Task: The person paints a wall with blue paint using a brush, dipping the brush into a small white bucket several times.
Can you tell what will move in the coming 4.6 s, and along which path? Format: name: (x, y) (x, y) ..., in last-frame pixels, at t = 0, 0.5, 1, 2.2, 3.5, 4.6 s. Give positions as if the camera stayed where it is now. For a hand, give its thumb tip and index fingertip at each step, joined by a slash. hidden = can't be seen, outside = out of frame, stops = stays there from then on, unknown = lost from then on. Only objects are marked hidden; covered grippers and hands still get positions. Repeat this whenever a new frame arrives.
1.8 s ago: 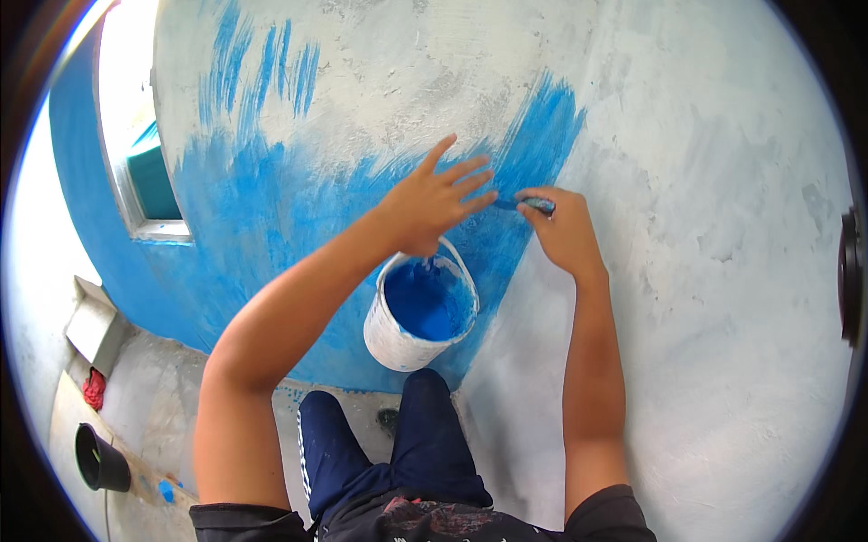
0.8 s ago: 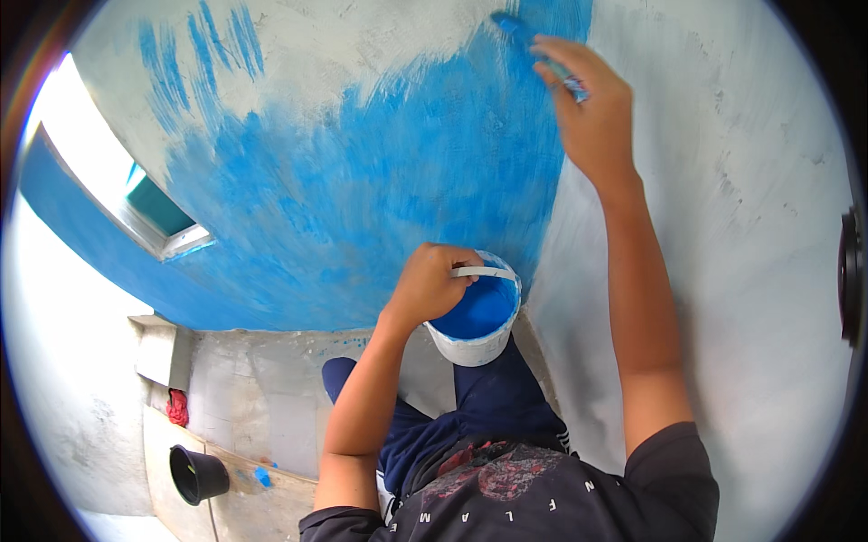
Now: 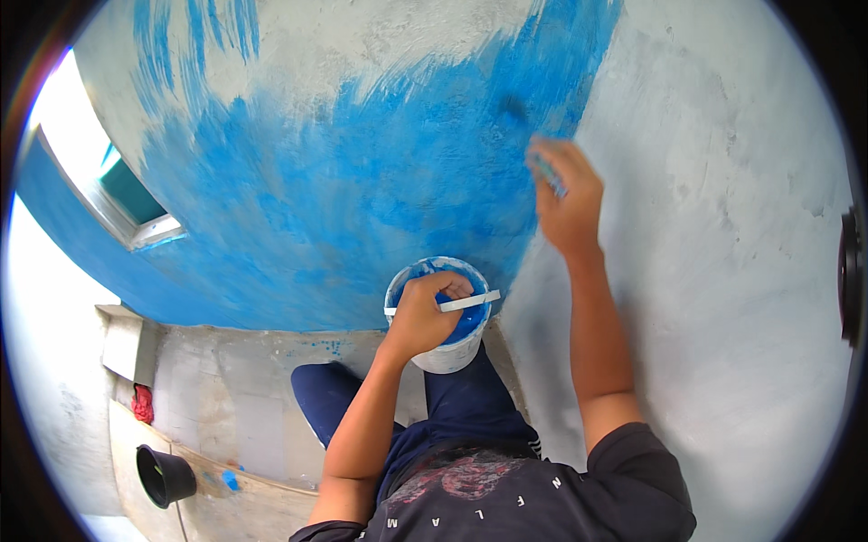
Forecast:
blue-stained paintbrush: (533, 146) (619, 42) (546, 8) hidden hidden outside
left hand: (458, 305)/(468, 292) (460, 316)/(470, 302) (463, 317)/(471, 304) (471, 315)/(477, 305) (480, 311)/(482, 304) (469, 311)/(474, 305)
right hand: (533, 162)/(530, 147) (592, 47)/(599, 30) outside unknown

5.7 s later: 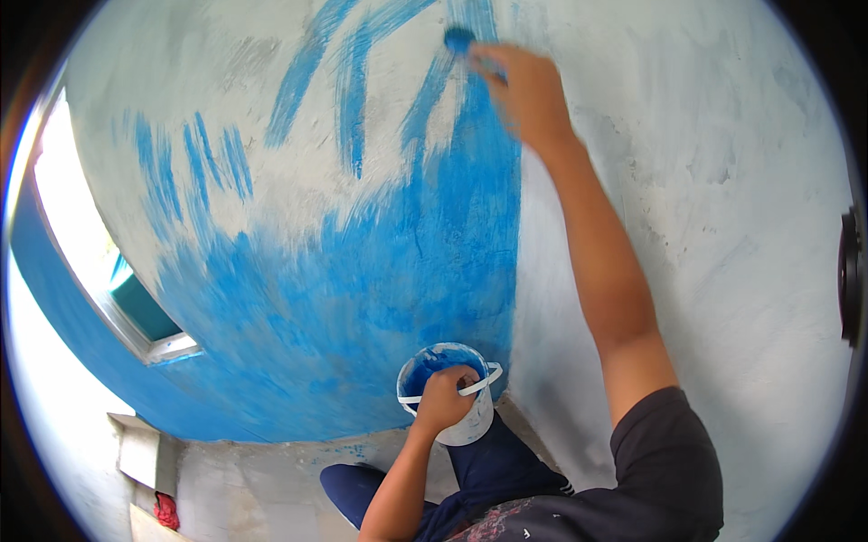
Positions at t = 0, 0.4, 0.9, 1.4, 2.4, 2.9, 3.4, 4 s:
small white paint bucket: (448, 390) (447, 391) (447, 392) (451, 394) (333, 339) (339, 320) (347, 315) (341, 320)
blue-stained paintbrush: (475, 54) (442, 296) (483, 70) (455, 236) (496, 42) (466, 159) (485, 94) (477, 13)
left hand: (474, 385)/(475, 380) (481, 389)/(481, 381) (478, 385)/(478, 378) (468, 376)/(472, 366) (285, 196)/(303, 167) (307, 190)/(329, 135) (321, 181)/(338, 133) (315, 190)/(335, 139)
right hand: (482, 68)/(476, 51) (446, 302)/(440, 289) (483, 89)/(478, 72) (457, 237)/(456, 225) (495, 62)/(491, 50) (466, 163)/(463, 155) (490, 103)/(484, 86) (486, 16)/(479, 8)

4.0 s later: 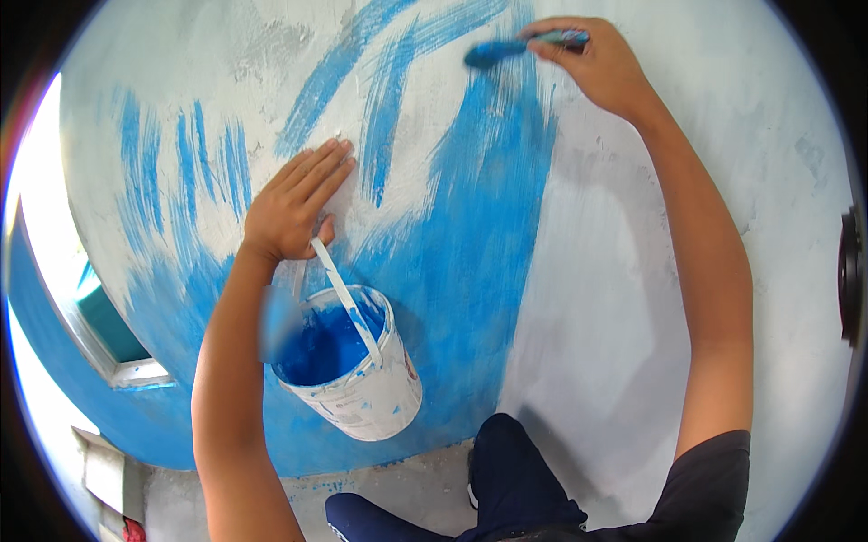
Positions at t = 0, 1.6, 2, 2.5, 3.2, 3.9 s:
blue-stained paintbrush: (525, 46) (437, 148) (459, 88) (488, 101) (499, 274) (557, 13)
left hand: (321, 214)/(352, 159) (329, 225)/(332, 201) (332, 230)/(332, 206) (325, 224)/(322, 205) (319, 218)/(316, 200) (324, 225)/(317, 203)
right hand: (535, 51)/(527, 41) (434, 177)/(429, 169) (473, 106)/(452, 97) (489, 95)/(485, 94) (520, 297)/(504, 289) (565, 21)/(560, 10)

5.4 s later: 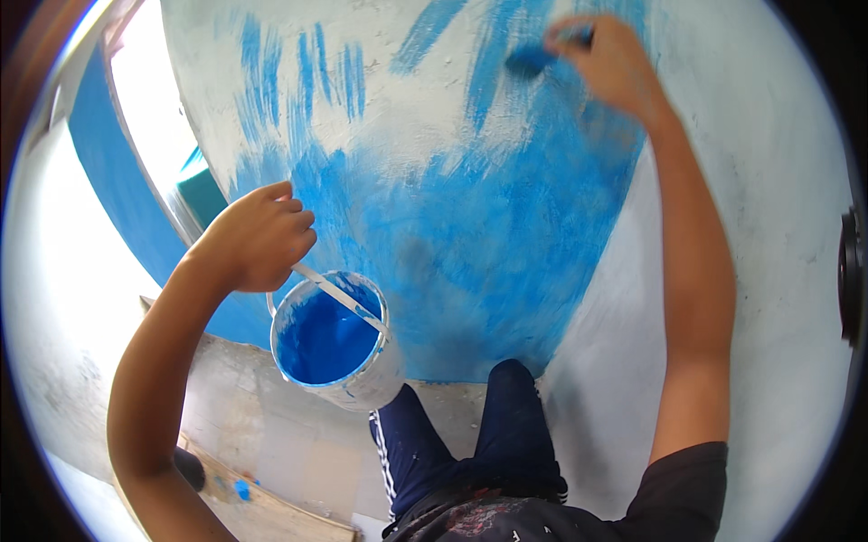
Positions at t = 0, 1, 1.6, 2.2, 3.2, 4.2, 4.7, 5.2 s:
small white paint bucket: (335, 340) (368, 358) (375, 428) (389, 434) (405, 437) (405, 435) (392, 427) (386, 427)
blue-stained paintbrush: (551, 50) (431, 59) (449, 306) (390, 404) (398, 404) (403, 406) (425, 377) (415, 404)
left hand: (280, 249)/(284, 247) (308, 284)/(321, 286) (350, 393)/(361, 378) (368, 371)/(371, 364) (378, 397)/(388, 392) (375, 395)/(376, 390) (345, 378)/(344, 374) (356, 394)/(338, 377)
right hand: (546, 48)/(542, 44) (430, 87)/(421, 74) (479, 297)/(473, 293) (387, 413)/(383, 405) (390, 408)/(391, 401) (396, 410)/(396, 398) (430, 379)/(433, 370) (408, 417)/(409, 407)

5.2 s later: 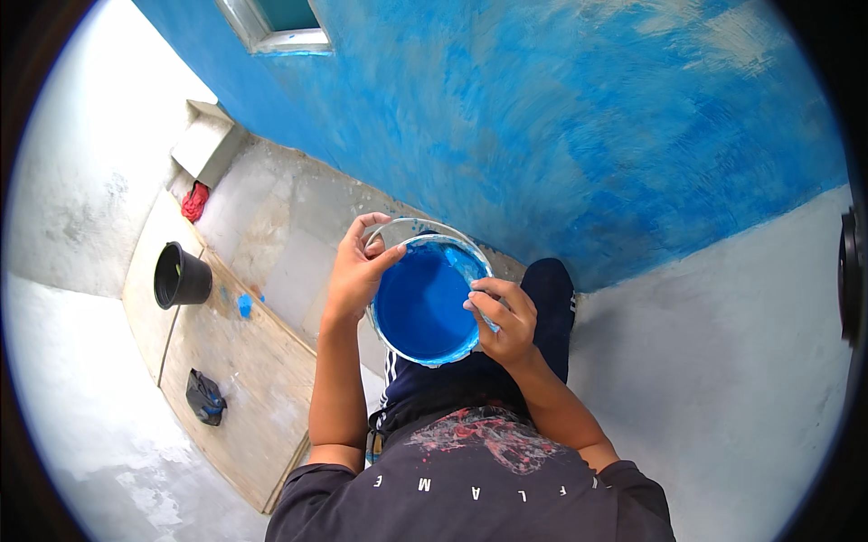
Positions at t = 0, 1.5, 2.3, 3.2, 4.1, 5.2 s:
small white paint bucket: (430, 301) (440, 300) (441, 296) (478, 195) (533, 213) (532, 161)
left hand: (407, 250)/(390, 220) (419, 248)/(408, 220) (412, 225)/(400, 210) unknown
right hand: (463, 302)/(471, 296) (477, 308)/(467, 293) (480, 288)/(479, 281) unknown

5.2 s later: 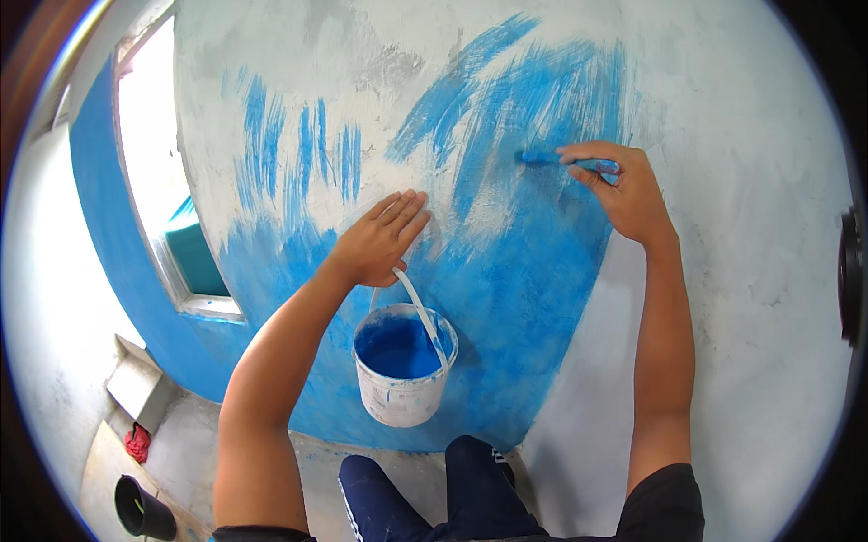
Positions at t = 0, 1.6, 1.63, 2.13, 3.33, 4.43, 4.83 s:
blue-stained paintbrush: (567, 160) (606, 183) (610, 177) (610, 189) (660, 97) (651, 95) (619, 152)
right hand: (577, 160)/(567, 151) (610, 177)/(604, 169) (614, 168)/(608, 159) (614, 189)/(607, 180) (656, 92)/(660, 92) (635, 100)/(634, 92) (626, 151)/(620, 139)

